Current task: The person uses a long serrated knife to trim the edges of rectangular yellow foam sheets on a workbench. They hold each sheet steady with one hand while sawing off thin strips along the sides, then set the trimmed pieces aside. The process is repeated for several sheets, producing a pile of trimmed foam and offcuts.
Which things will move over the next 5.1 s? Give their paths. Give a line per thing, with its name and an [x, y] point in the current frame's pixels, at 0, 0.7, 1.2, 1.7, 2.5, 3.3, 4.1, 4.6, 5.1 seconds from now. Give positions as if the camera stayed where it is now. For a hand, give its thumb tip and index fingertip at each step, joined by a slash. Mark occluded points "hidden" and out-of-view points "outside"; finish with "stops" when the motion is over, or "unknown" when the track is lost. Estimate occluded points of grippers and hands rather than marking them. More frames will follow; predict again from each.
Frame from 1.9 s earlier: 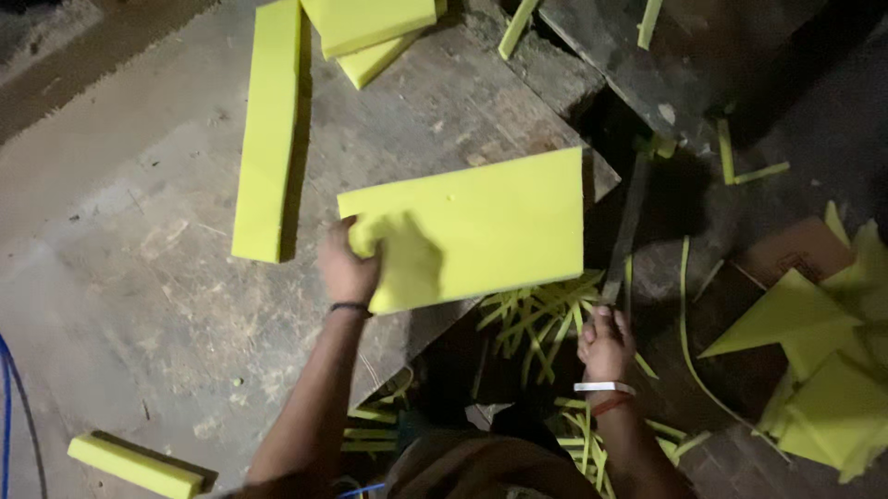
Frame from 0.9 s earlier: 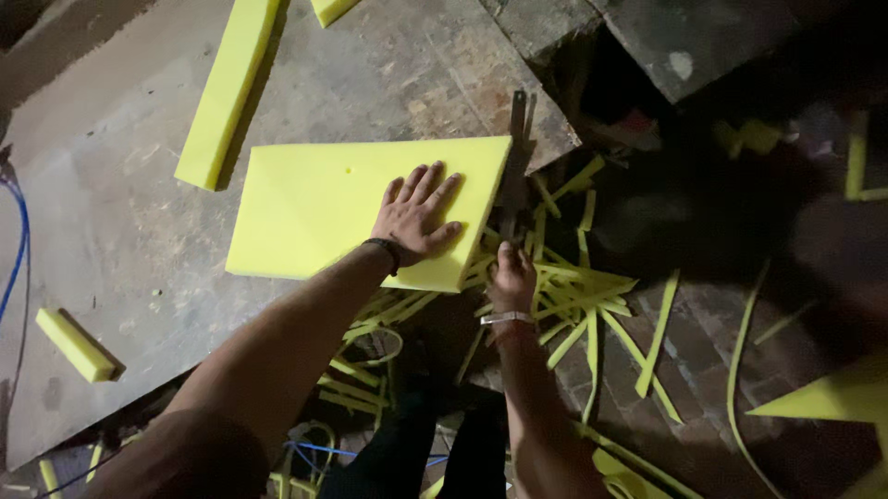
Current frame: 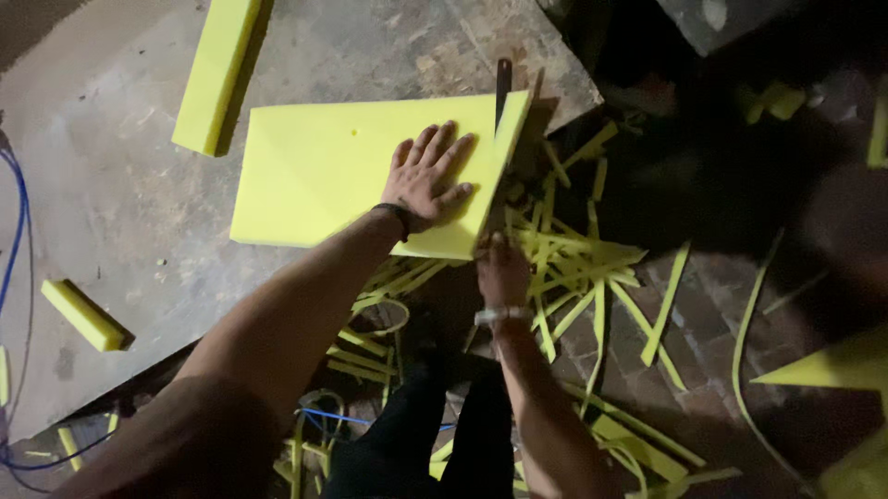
long serrated knife: [499, 155] [471, 278] [532, 216] [570, 206] [584, 147] [621, 81] [523, 180] [497, 194] [474, 215]
long rectangular yellow foam sheet: [372, 176] [379, 168] [390, 166] [448, 151] [458, 140] [455, 140] [466, 141] [471, 148] [474, 144]
left hand: [467, 186]/[467, 134] [463, 168]/[468, 124] [485, 252]/[500, 174] [561, 169]/[553, 97] [488, 161]/[484, 106] [481, 164]/[477, 110] [484, 157]/[480, 104] [481, 138]/[490, 102] [489, 139]/[493, 74]
right hand: [490, 257]/[478, 275] [465, 354]/[450, 368] [510, 305]/[502, 307] [539, 287]/[526, 304] [543, 230]/[531, 237] [567, 168]/[559, 171] [471, 256]/[484, 250] [441, 303]/[450, 302] [420, 322]/[423, 317]

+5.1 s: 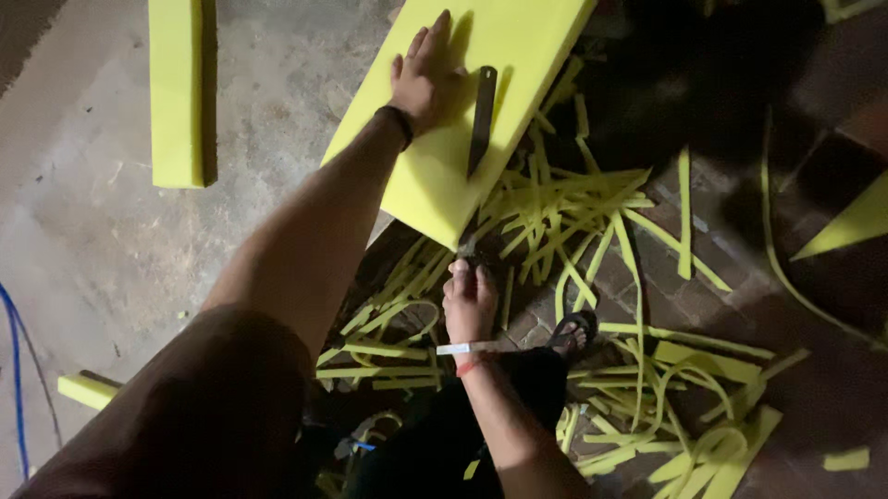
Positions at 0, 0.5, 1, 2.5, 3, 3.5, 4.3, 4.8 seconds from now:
long serrated knife: [476, 164] [456, 250] [614, 108] [482, 75] [472, 124] [477, 226] outside outside
long rectangular yellow foam sheet: [455, 86] [447, 106] [426, 128] [359, 115] [365, 109] [367, 125] [392, 123] [430, 104]
left hand: [470, 74]/[454, 6] [462, 110]/[438, 50] [438, 286]/[475, 199] [430, 160]/[399, 104] [436, 145]/[404, 94] [441, 140]/[411, 101] [451, 131]/[408, 55] [497, 73]/[439, 19]
right hand: [456, 288]/[456, 286] [458, 334]/[448, 339] [590, 222]/[576, 228] [484, 197]/[498, 184] [470, 225]/[468, 243] [504, 279]/[493, 268] [552, 97]/[542, 97] [550, 91]/[539, 105]

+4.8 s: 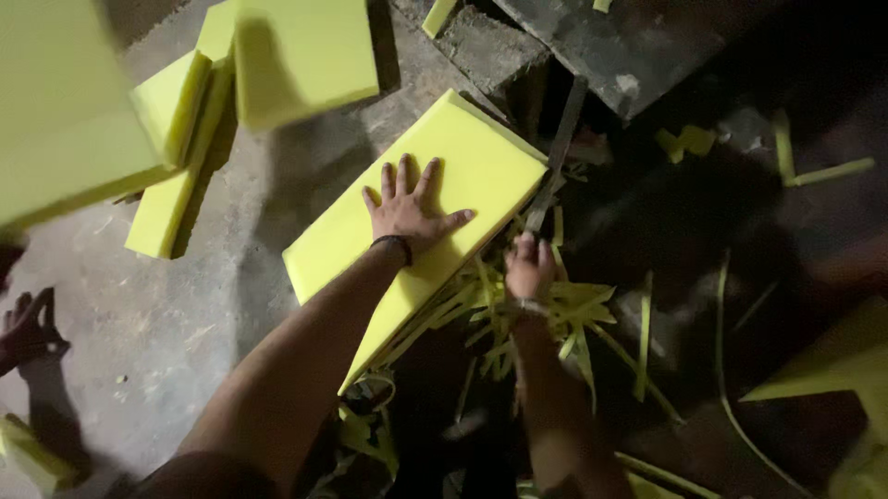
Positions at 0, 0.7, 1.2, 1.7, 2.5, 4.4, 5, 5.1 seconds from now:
long serrated knife: [558, 155] [486, 260] [473, 261] [454, 256] [395, 342] outside [660, 299] [553, 255]
long rectangular yellow foam sheet: [413, 229] [421, 228] [441, 210] [454, 201] [470, 195] [870, 353] outside outside
left hand: [474, 216]/[434, 160] [476, 217]/[438, 162] [422, 239]/[421, 198] [397, 282]/[397, 240] [385, 251]/[401, 222] outside/[855, 467] [462, 366]/[466, 354] [395, 322]/[395, 310]
right hand: [521, 234]/[511, 240] [463, 313]/[457, 318] [437, 350]/[457, 319] [415, 345]/[423, 342] [359, 415]/[356, 422] outside [632, 419]/[618, 422] [568, 369]/[555, 376]

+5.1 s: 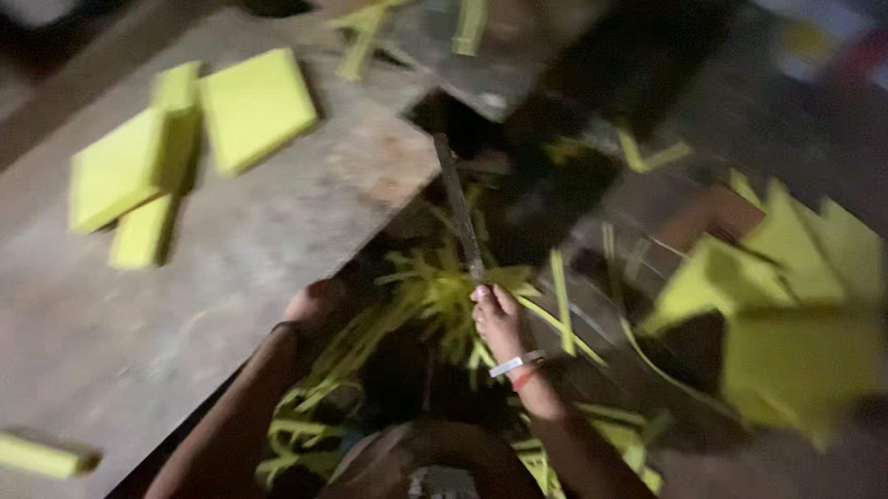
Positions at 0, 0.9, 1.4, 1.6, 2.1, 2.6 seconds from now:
long serrated knife: [459, 211] [431, 214] [432, 204] [458, 210] [437, 224] [424, 229]
squarish yellow foam sheet: [258, 109] [260, 99] [309, 184] [344, 222] stops
left hand: [352, 289]/[351, 284] [314, 162]/[303, 131] [327, 258]/[337, 232] [333, 300]/[350, 278] [373, 256]/[353, 217] [365, 256]/[347, 215]
right hand: [482, 289]/[475, 299] [455, 278]/[458, 288] [440, 271]/[434, 280] [460, 280]/[454, 290] [425, 279]/[420, 278] [406, 287]/[408, 288]

